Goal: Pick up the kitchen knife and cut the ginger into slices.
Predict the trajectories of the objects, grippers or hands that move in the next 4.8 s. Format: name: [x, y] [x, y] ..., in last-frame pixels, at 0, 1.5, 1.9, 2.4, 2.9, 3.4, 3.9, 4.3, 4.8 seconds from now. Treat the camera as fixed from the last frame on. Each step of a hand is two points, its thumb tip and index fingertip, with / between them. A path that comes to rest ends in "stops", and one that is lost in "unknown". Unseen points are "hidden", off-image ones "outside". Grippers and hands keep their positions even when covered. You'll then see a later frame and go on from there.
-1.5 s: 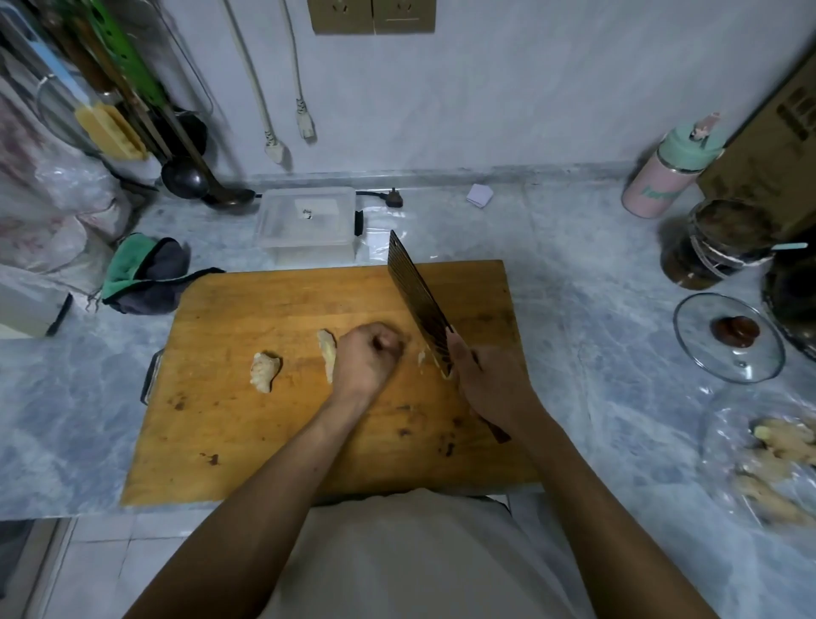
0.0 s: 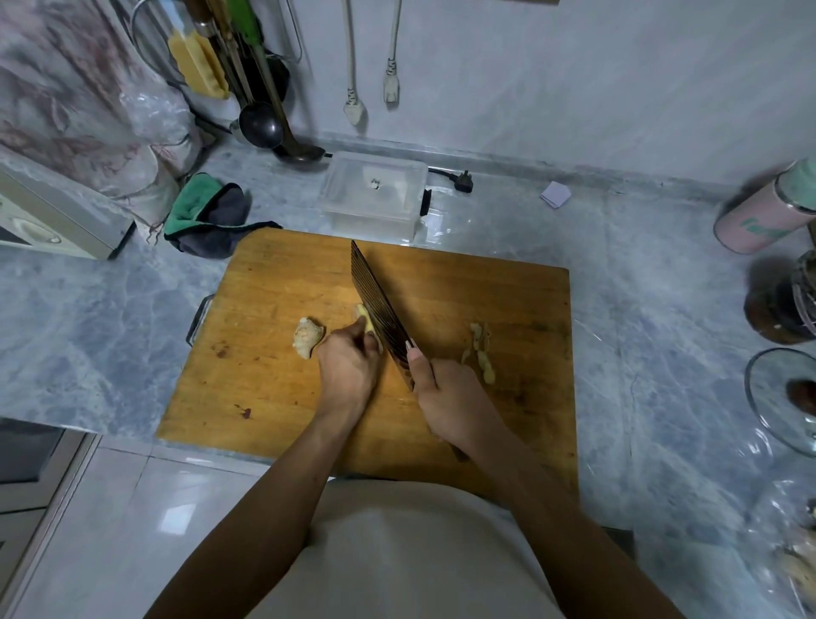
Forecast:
cleaver with patterned blade: [389, 325] [387, 322] [413, 324] [417, 324] [425, 331] [425, 326] [425, 327] [430, 328] [423, 330]
long slender ginger piece: [367, 320] [367, 319] [362, 331] [366, 337] [375, 340] [381, 343] stops
left hand: [361, 333]/[358, 317] [367, 331]/[362, 317] [351, 342]/[349, 326] [363, 346]/[365, 335] [379, 348]/[375, 336] [386, 350]/[370, 333] [362, 362]/[369, 337] [381, 356]/[382, 338] [383, 356]/[379, 339]
right hand: [411, 345]/[416, 398] [407, 348]/[408, 400] [437, 340]/[441, 399] [442, 345]/[443, 398] [452, 356]/[457, 411] [450, 349]/[457, 404] [445, 354]/[457, 406] [455, 351]/[466, 406] [450, 357]/[458, 409]

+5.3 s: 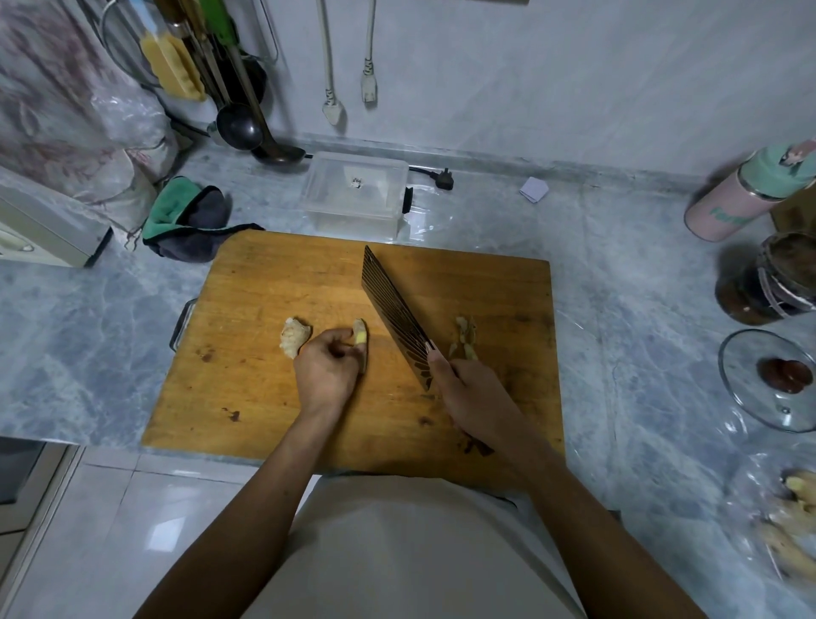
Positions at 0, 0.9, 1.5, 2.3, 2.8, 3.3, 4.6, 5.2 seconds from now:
cleaver with patterned blade: [404, 323] [406, 320] [393, 319] [402, 326] [388, 328] [378, 297] [421, 335] [412, 360]
long slender ginger piece: [361, 342] [360, 338] [357, 341] [382, 335] [372, 338] [332, 287] [326, 301] [326, 301]
short knobby ginger chunk: [294, 336] [294, 336] [294, 336] [294, 336] [294, 336] hidden [380, 363] [387, 367]
left hand: [360, 345]/[352, 331] [363, 348]/[362, 336] [366, 344]/[357, 347] [381, 345]/[372, 329] [372, 346]/[363, 324] [325, 300]/[328, 278] [377, 371]/[365, 343] [375, 381]/[376, 355]
right hand: [431, 347]/[441, 397] [434, 346]/[442, 395] [423, 343]/[431, 390] [432, 354]/[442, 400] [416, 351]/[427, 398] [408, 321]/[417, 370] [445, 368]/[446, 410] [449, 379]/[453, 430]

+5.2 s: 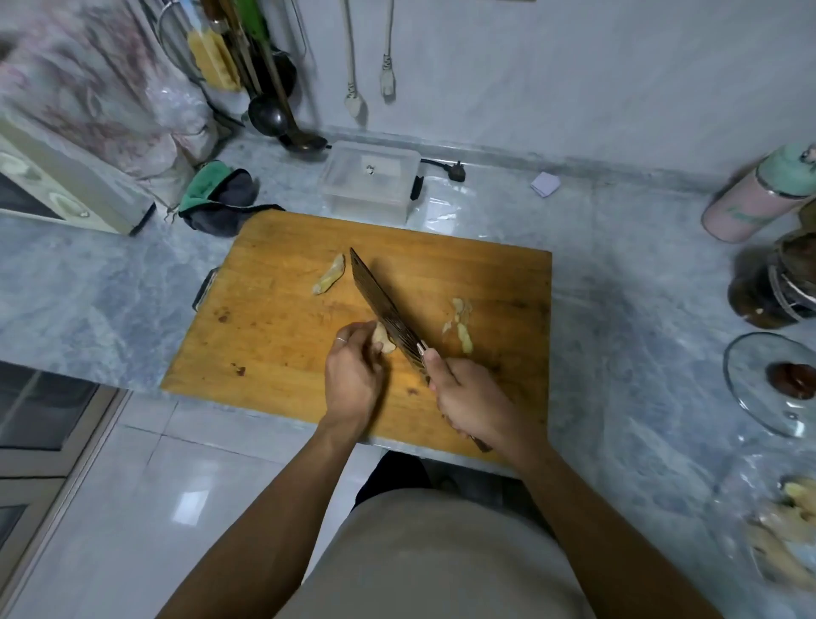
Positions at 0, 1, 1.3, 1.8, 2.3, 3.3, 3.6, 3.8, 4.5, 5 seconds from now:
cleaver with patterned blade: [396, 324] [400, 331] [397, 330] [392, 326] [390, 319] [397, 317] [421, 319] [410, 330] [408, 327] [399, 319]
left hand: [368, 349]/[372, 326] [376, 351]/[372, 327] [374, 351]/[369, 327] [372, 349]/[370, 324] [375, 350]/[370, 324] [375, 350]/[366, 327] [382, 355]/[379, 329] [387, 357]/[375, 327] [371, 316]/[372, 326] [376, 331]/[357, 327]
right hand: [428, 344]/[430, 393] [433, 359]/[436, 406] [430, 360]/[433, 410] [422, 359]/[436, 406] [422, 350]/[433, 401] [425, 345]/[425, 397] [451, 352]/[451, 405] [438, 361]/[440, 414] [442, 354]/[444, 404] [428, 344]/[430, 392]

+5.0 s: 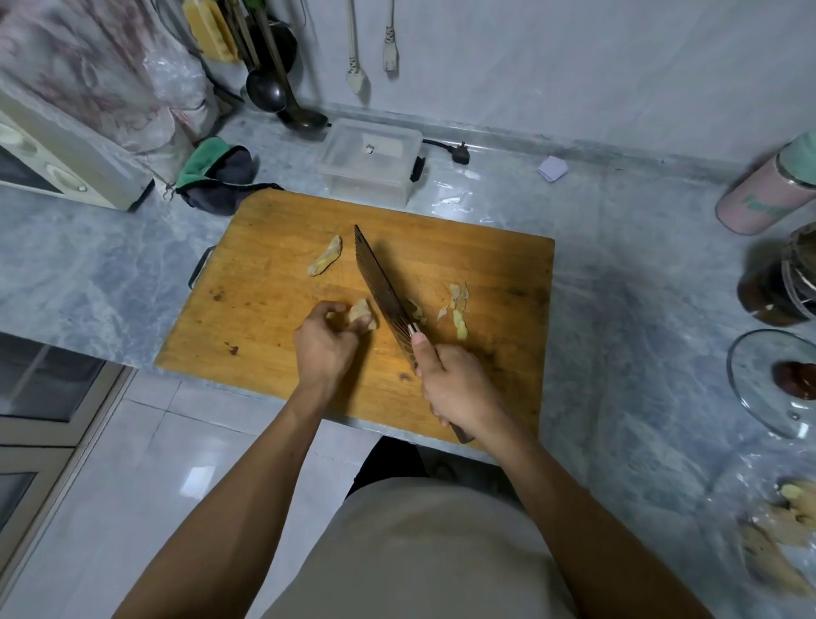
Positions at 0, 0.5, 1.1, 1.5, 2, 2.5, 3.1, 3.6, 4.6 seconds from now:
cleaver with patterned blade: [389, 303] [377, 306] [372, 303] [370, 300] [366, 299] [381, 293] [371, 302] [372, 304] [359, 291]
left hand: [369, 314]/[350, 310] [354, 322]/[354, 312] [361, 332]/[360, 314] [363, 328]/[358, 315] stops
right hand: [418, 329]/[419, 377] [408, 331]/[414, 383] [403, 331]/[415, 388] [400, 328]/[410, 389] [397, 327]/[408, 386] [412, 320]/[420, 377] [405, 329]/[412, 389] [402, 332]/[402, 384] [387, 322]/[392, 373]

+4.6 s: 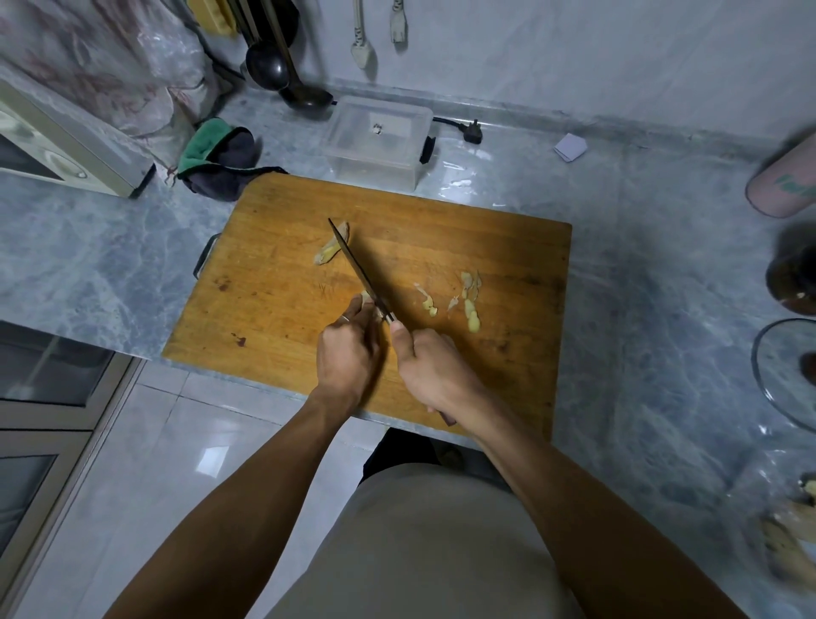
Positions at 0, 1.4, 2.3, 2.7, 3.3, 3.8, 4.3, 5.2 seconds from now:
cleaver with patterned blade: [367, 283] [452, 301] [420, 293] [392, 301] [380, 303] [372, 295] [367, 294] [426, 303]
short knobby ginger chunk: [371, 306] [383, 320] [367, 315] [369, 315] [369, 312] [369, 313] [368, 314] [375, 318]
left hand: [372, 317]/[371, 306] [376, 332]/[379, 312] [368, 313]/[362, 321] [375, 318]/[363, 315] [378, 315]/[366, 312] [373, 316]/[363, 313] [366, 324]/[363, 313] [368, 319]/[371, 310]
right hand: [397, 315]/[403, 367] [477, 328]/[470, 384] [453, 322]/[459, 370] [427, 332]/[433, 382] [415, 335]/[425, 393] [406, 326]/[415, 385] [394, 331]/[396, 382] [455, 329]/[450, 386]

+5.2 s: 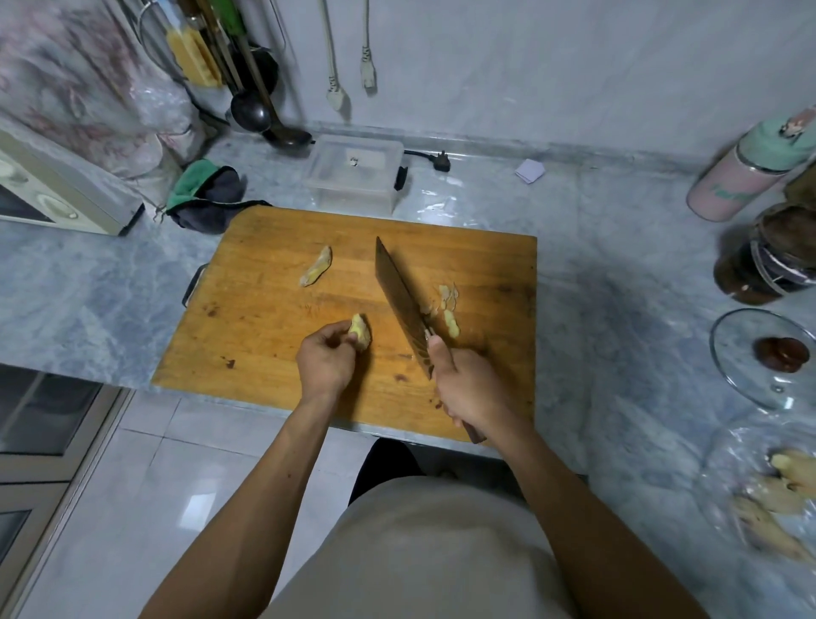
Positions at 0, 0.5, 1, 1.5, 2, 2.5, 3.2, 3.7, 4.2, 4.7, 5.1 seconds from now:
cleaver with patterned blade: [405, 309] [385, 314] [379, 314] [395, 314] [354, 321] [352, 321] [341, 314] [339, 311] [350, 313] [354, 315] [349, 321]
short knobby ginger chunk: [360, 332] [362, 328] [363, 328] [347, 337] stops
left hand: [353, 333]/[356, 324] [368, 332]/[357, 322] [368, 330]/[354, 323] [347, 338]/[337, 334] [346, 344]/[342, 348] stops
right hand: [434, 332]/[433, 386] [413, 340]/[415, 391] [408, 341]/[411, 395] [418, 339]/[422, 390] [388, 354]/[402, 403] [385, 355]/[399, 403] [372, 350]/[379, 401] [373, 347]/[383, 397] [382, 342]/[386, 394] [386, 348]/[391, 402] [377, 354]/[387, 415]

